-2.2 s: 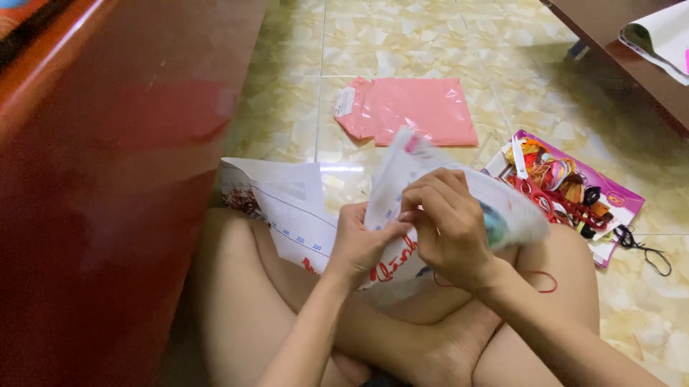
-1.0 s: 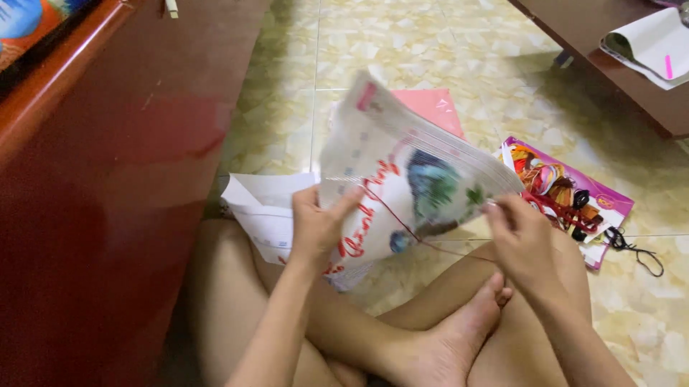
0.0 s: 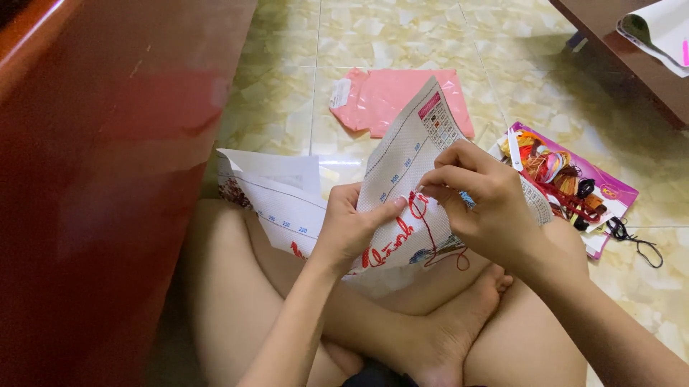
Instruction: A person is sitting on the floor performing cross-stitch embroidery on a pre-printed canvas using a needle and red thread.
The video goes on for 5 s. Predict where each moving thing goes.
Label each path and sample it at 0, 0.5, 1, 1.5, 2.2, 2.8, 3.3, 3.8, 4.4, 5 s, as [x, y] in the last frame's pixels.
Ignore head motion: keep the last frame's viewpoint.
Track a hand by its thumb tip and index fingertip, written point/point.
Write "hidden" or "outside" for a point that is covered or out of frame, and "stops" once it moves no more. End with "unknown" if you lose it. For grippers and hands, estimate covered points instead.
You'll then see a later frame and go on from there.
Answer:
white printed cross-stitch canvas: [388, 210] [388, 210] [387, 213] [375, 224] [383, 229] [384, 231] [379, 231] [387, 235] [372, 193] [403, 207]
needle with red thread: [426, 215] [426, 215] [421, 217] [418, 227] [433, 231] [432, 233] [412, 228] [416, 237] [451, 198] [461, 215]
left hand: [407, 198]/[400, 198] [408, 201]/[402, 199] [400, 201]/[398, 203] [412, 229]/[401, 217] [428, 237]/[418, 219] [421, 240]/[418, 220] [409, 226]/[393, 201] [392, 210]/[374, 177] [451, 186]/[427, 211] [433, 204]/[415, 187]
right hand: [426, 180]/[422, 191] [425, 178]/[422, 195] [420, 182]/[413, 205] [416, 204]/[419, 213] [427, 218]/[430, 225] [423, 223]/[429, 227] [406, 215]/[403, 215] [414, 220]/[412, 224] [458, 186]/[456, 182] [470, 199]/[470, 191]

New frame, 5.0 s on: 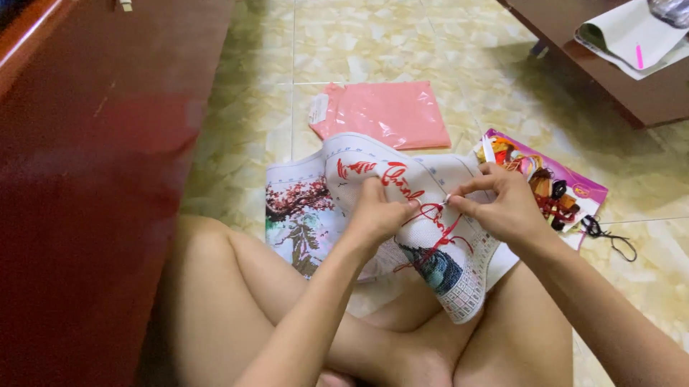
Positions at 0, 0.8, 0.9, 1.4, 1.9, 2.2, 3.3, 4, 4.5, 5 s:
white printed cross-stitch canvas: [388, 215] [385, 230] [385, 230] [387, 231] stops
needle with red thread: [444, 220] [422, 231] [422, 232] [427, 237] [430, 237] [427, 236] [428, 232] stops
left hand: [417, 210]/[398, 194] [422, 221]/[375, 206] [422, 215]/[376, 204] [419, 212]/[380, 207] [413, 217]/[383, 209] [413, 215]/[380, 209] [416, 218]/[387, 205] [412, 221]/[382, 205] stops
right hand: [452, 204]/[451, 196] [424, 211]/[423, 214] [425, 212]/[422, 214] [426, 219]/[428, 218] [428, 223]/[426, 220] [425, 223]/[424, 217] [424, 219]/[423, 213] [426, 219]/[426, 213] stops

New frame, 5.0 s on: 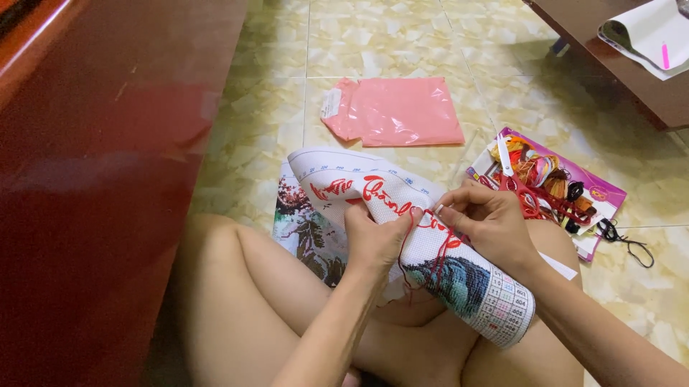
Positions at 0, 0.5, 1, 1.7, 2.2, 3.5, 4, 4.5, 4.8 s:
needle with red thread: [438, 228] [438, 228] [441, 229] [432, 228] [422, 230] [405, 213] [422, 211] [417, 209] [411, 208]
left hand: [419, 215]/[397, 200] [423, 215]/[397, 199] [448, 208]/[399, 195] [423, 222]/[403, 204] [413, 220]/[387, 198] [416, 225]/[397, 206] [412, 204]/[391, 196] [403, 200]/[394, 195] [406, 198]/[389, 198]
right hand: [439, 214]/[440, 207] [436, 212]/[437, 208] [434, 208]/[435, 201] [425, 214]/[435, 200] [421, 198]/[424, 186] [399, 209]/[401, 194] [431, 192]/[423, 189] [425, 199]/[420, 197] [405, 198]/[406, 180]

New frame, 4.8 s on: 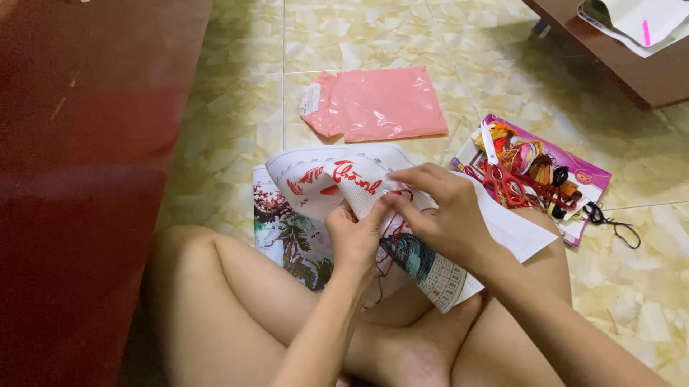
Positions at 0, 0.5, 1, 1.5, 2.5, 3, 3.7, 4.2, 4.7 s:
white printed cross-stitch canvas: [382, 215] [383, 213] [385, 215] [302, 180] [322, 197] [317, 201] [335, 204] [340, 207] [338, 209]
needle with red thread: [394, 206] [387, 208] [411, 207] [492, 211] [416, 259] [412, 246] [459, 209] [461, 220] [467, 229]
left hand: [391, 195]/[375, 196] [395, 198]/[380, 196] [406, 176]/[374, 181] [272, 164]/[257, 178] [347, 190]/[334, 186] [352, 192]/[337, 191] [356, 192]/[331, 189] [374, 206]/[339, 207] [359, 198]/[341, 206]
right hand: [387, 196]/[388, 178] [381, 176]/[382, 191] [409, 139]/[402, 151] [600, 194]/[606, 203] [368, 210]/[370, 213] [390, 181]/[386, 197] [448, 160]/[448, 173] [444, 156]/[461, 162] [496, 178]/[499, 187]

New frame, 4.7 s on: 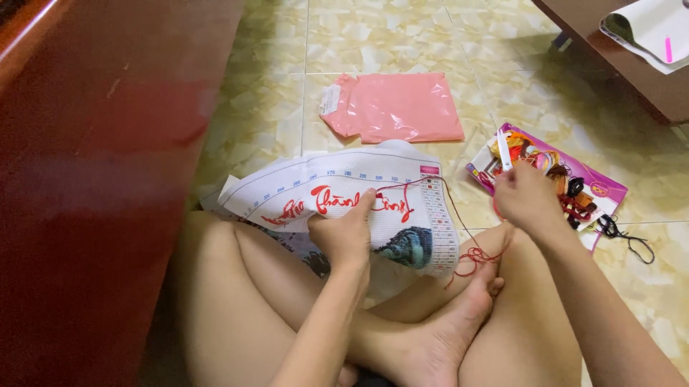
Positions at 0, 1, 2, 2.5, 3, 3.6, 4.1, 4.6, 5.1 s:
needle with red thread: [474, 231] [394, 202] [397, 201] [400, 201] stops
left hand: [367, 196]/[349, 204] [378, 189]/[348, 202] [390, 190]/[354, 202] [384, 196]/[358, 200] [392, 196]/[354, 196] [391, 191]/[351, 196] [386, 192]/[346, 200] [386, 191]/[345, 200] [395, 190]/[352, 198]
right hand: [505, 181]/[507, 191] [395, 198]/[392, 202] [400, 204]/[401, 196] [402, 200]/[405, 198] [404, 198]/[407, 197] [398, 197]/[402, 196] [401, 198]/[404, 195] stops

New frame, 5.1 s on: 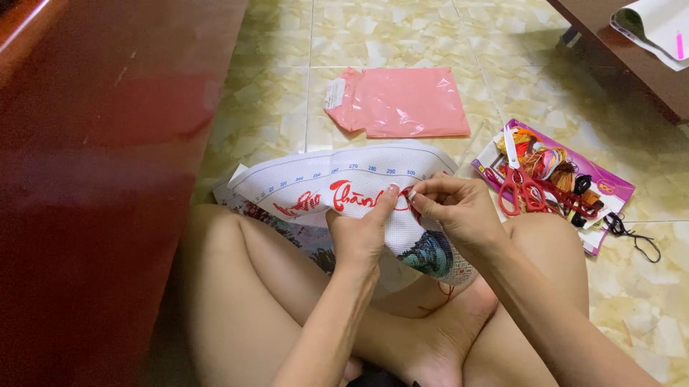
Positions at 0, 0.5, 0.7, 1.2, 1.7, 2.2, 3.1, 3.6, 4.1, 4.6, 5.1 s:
white printed cross-stitch canvas: [351, 204] [352, 204] [354, 203] [354, 204] [354, 204] [348, 202] [313, 183] [329, 187] [327, 185] [334, 195] [309, 171]
needle with red thread: [409, 197] [411, 197] [412, 197] [414, 195] [413, 194] [413, 189] [481, 216] [397, 196] [430, 213] [453, 182] [444, 201]
left hand: [402, 187]/[358, 194] [400, 186]/[357, 195] [404, 191]/[360, 196] [403, 189]/[359, 197] [408, 189]/[362, 195] [401, 198]/[368, 192] [330, 170]/[324, 177] [366, 178]/[341, 178] [348, 171]/[321, 173] [359, 188]/[333, 187] [313, 162]/[287, 169]
right hand: [411, 195]/[413, 191] [413, 197]/[414, 191] [415, 197]/[415, 191] [414, 194]/[414, 190] [415, 196]/[419, 192] [398, 192]/[413, 168] [562, 198]/[562, 215] [386, 212]/[397, 201] [445, 216]/[439, 225] [510, 153]/[495, 178] [495, 183]/[489, 202]

